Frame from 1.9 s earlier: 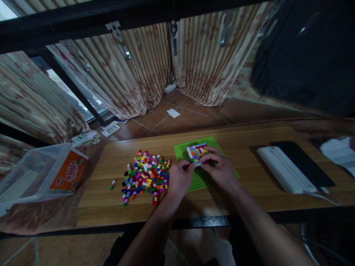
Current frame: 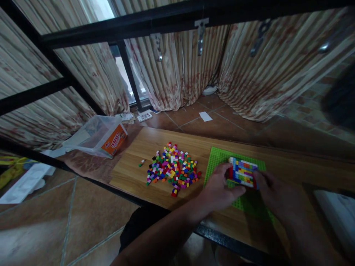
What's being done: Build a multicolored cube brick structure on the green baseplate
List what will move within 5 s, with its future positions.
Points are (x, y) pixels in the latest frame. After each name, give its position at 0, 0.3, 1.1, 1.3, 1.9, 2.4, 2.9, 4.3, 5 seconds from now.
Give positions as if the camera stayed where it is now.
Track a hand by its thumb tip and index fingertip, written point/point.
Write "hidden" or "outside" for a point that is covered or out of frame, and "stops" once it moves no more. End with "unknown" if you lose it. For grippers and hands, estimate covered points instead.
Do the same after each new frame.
green baseplate with multicolored brick structure: (237, 181) (232, 181) (214, 175) (215, 176) (225, 180) stops
left hand: (245, 191)/(235, 165) (241, 197)/(232, 170) (216, 187)/(212, 167) (219, 189)/(215, 167) (202, 170)/(204, 160) (161, 145)/(160, 141) (132, 139)/(133, 136) (138, 141)/(138, 140) (147, 149)/(151, 146)
right hand: (253, 173)/(253, 176) (244, 173)/(247, 174) (225, 169)/(228, 169) (227, 169)/(230, 169) (239, 171)/(245, 168) (167, 199)/(166, 202) (166, 181)/(164, 181) (161, 169)/(167, 163) (162, 165)/(163, 161)

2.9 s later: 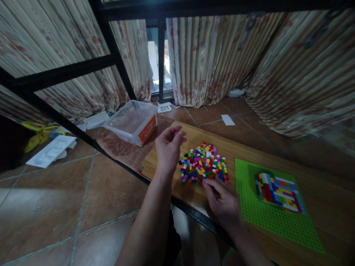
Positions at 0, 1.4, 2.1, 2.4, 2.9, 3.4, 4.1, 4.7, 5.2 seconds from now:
left hand: (185, 132)/(184, 128) (189, 136)/(187, 134) (192, 145)/(193, 142) (200, 161)/(204, 163) (209, 152)/(204, 156) (214, 155)/(208, 160) (207, 155)/(203, 159) (216, 158)/(211, 166) (221, 160)/(213, 166)
right hand: (207, 183)/(202, 182) (195, 168)/(201, 163) (200, 165)/(200, 161) (203, 160)/(203, 156) (211, 152)/(208, 156) (212, 154)/(208, 158) (212, 154)/(207, 160) (214, 150)/(204, 160) (217, 154)/(203, 159)

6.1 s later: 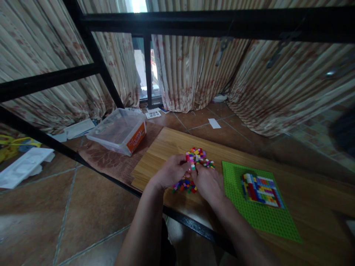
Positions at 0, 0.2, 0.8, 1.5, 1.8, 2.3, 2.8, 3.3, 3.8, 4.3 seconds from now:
handful of small colored bricks: (193, 168) (192, 167) hidden hidden (206, 170) hidden hidden hidden hidden hidden
left hand: (193, 165)/(192, 170) (191, 166)/(190, 170) (201, 166)/(197, 176) (204, 168)/(201, 176) (203, 163)/(202, 173) (197, 160)/(197, 169) (197, 166)/(193, 176) (191, 175)/(188, 179) (187, 168)/(187, 172) (188, 163)/(188, 168)
right hand: (194, 168)/(195, 174) (194, 168)/(196, 174) (199, 155)/(194, 166) unknown

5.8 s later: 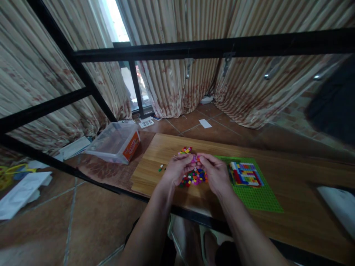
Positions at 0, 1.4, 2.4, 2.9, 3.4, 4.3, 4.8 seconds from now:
left hand: (196, 157)/(194, 158) (192, 159)/(191, 153) (200, 159)/(199, 157) (205, 159)/(201, 164) (201, 159)/(198, 160) (201, 161)/(199, 161) (206, 159)/(199, 161)

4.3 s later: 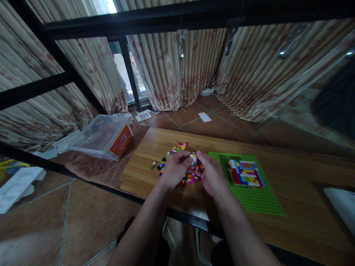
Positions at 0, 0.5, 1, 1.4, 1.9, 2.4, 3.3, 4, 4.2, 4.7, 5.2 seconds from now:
handful of small colored bricks: (198, 163) (198, 164) (200, 161) (203, 159) (197, 158) (197, 156) (202, 156) (189, 160) (184, 163) hidden hidden
left hand: (197, 159)/(195, 158) (202, 157)/(195, 159) (194, 155)/(190, 155) (176, 153)/(176, 154) (175, 167)/(181, 166) (186, 164)/(187, 159) (181, 169)/(185, 161) (176, 145)/(175, 150) (174, 146)/(171, 151) (177, 149)/(178, 150) (187, 152)/(186, 151)
right hand: (196, 152)/(196, 157) (197, 152)/(197, 158) (191, 155)/(194, 162) (200, 153)/(203, 155) (196, 147)/(195, 150) (205, 145)/(199, 148) (211, 147)/(205, 147) (195, 147)/(189, 149) (188, 150)/(181, 150) (187, 151)/(184, 149) (183, 155)/(184, 151)

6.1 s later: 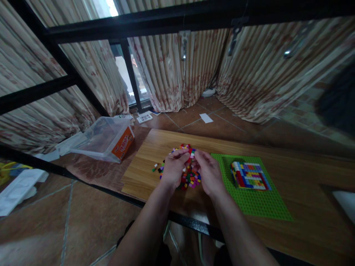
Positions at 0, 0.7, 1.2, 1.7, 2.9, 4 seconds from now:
pile of loose multicolored bricks: (186, 168) (186, 168) (186, 168) (186, 168) (185, 172) (184, 178)
left hand: (193, 154)/(190, 151) (194, 155)/(193, 161) (193, 156)/(191, 162) (181, 162)/(184, 164) (169, 151)/(170, 147) (150, 142)/(156, 145)
right hand: (195, 152)/(193, 153) (194, 155)/(196, 158) (195, 154)/(197, 157) (195, 151)/(188, 152) (196, 145)/(189, 141) (171, 158)/(167, 160)

